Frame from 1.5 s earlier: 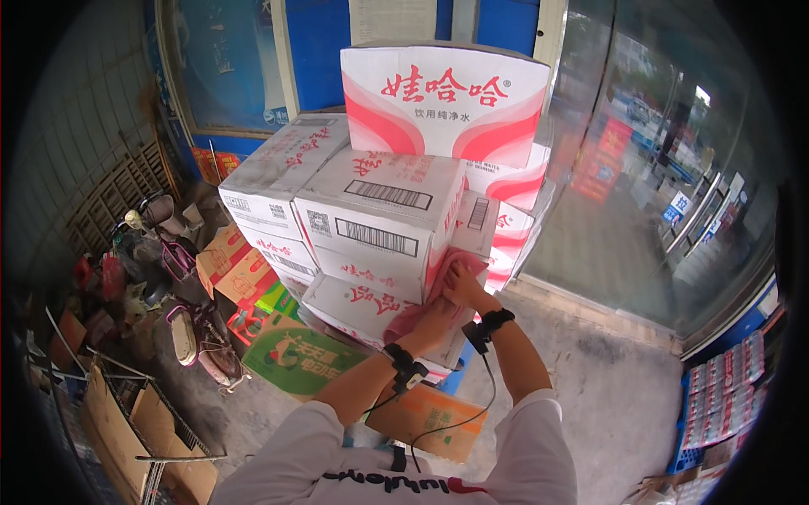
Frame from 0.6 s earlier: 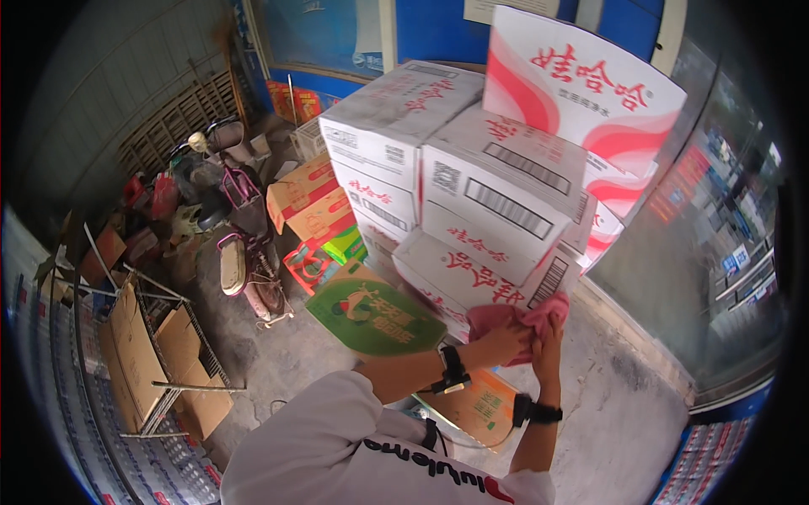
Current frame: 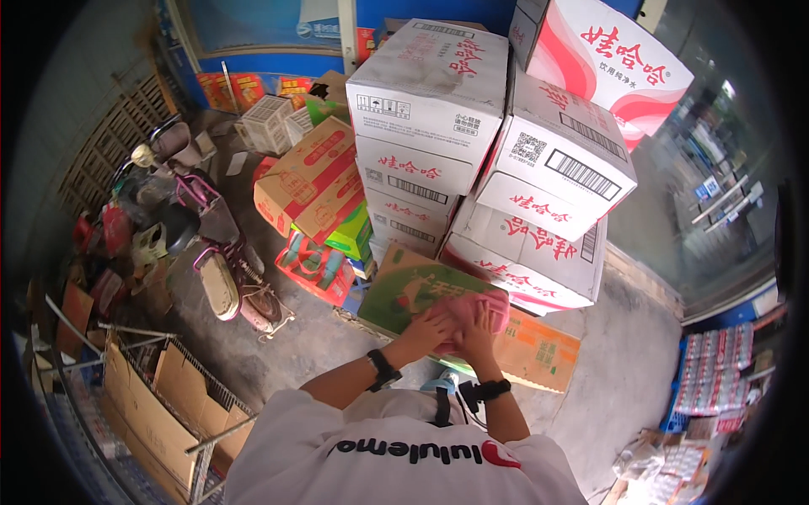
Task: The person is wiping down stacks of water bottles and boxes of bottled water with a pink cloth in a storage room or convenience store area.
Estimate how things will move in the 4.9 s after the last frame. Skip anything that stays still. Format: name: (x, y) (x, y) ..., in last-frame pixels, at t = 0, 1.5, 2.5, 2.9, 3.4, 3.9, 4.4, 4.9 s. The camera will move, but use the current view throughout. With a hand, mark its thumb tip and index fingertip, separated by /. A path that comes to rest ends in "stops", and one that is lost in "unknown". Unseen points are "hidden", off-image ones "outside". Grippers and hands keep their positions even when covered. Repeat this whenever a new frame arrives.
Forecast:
pink cloth: (473, 316) (467, 315) (487, 334) (513, 361) (528, 364) (566, 370) (595, 278) (583, 258)
left hand: (441, 342)/(453, 327) (465, 331)/(475, 319) (498, 356)/(496, 342) (531, 375)/(536, 361) (536, 381)/(534, 364) (561, 378)/(559, 370) (572, 315)/(571, 308) (584, 280)/(585, 278)
right hand: (458, 331)/(466, 304) (474, 322)/(474, 306) (501, 343)/(497, 322) (541, 363)/(536, 346) (547, 356)/(543, 344) (575, 364)/(572, 357) (607, 276)/(612, 267) (590, 239)/(584, 234)

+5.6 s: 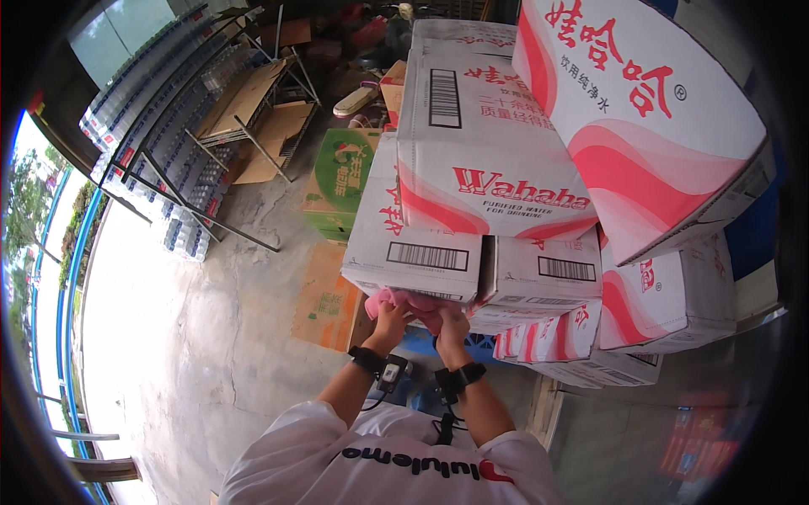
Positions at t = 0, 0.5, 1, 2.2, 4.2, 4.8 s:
pink cloth: (415, 306) (388, 300) (441, 313) (531, 292) (546, 294) (527, 292)
left hand: (402, 299)/(409, 294) (359, 286)/(366, 279) (416, 301)/(426, 302) (509, 293)/(516, 283) (525, 303)/(536, 296) (505, 292)/(517, 288)
right hand: (439, 307)/(443, 303) (414, 302)/(419, 301) (465, 311)/(468, 309) (555, 298)/(565, 295) (559, 301)/(572, 294) (550, 305)/(562, 290)

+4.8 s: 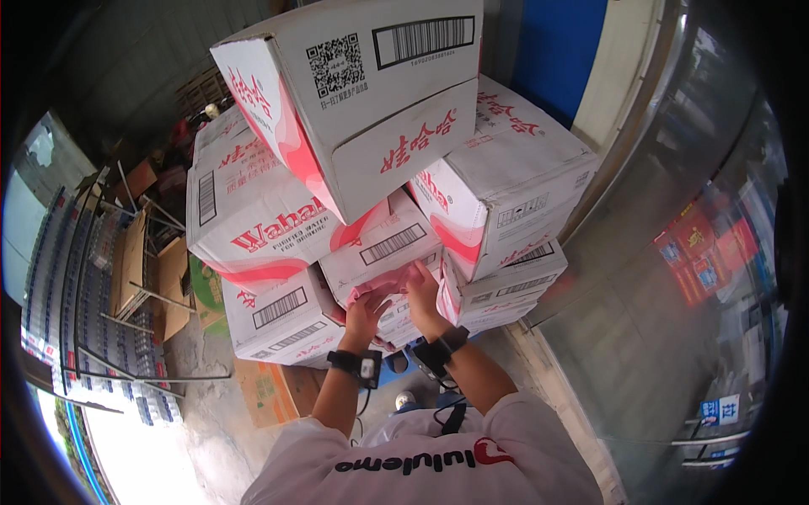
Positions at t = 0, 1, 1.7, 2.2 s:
pink cloth: (386, 283) (531, 201) (543, 194) (523, 220)
left hand: (368, 295)/(376, 285) (473, 225)/(467, 221) (497, 215)/(494, 215) (478, 238)/(470, 237)
right hand: (411, 279)/(417, 261) (570, 194)/(586, 188) (573, 179)/(582, 175) (556, 206)/(564, 198)

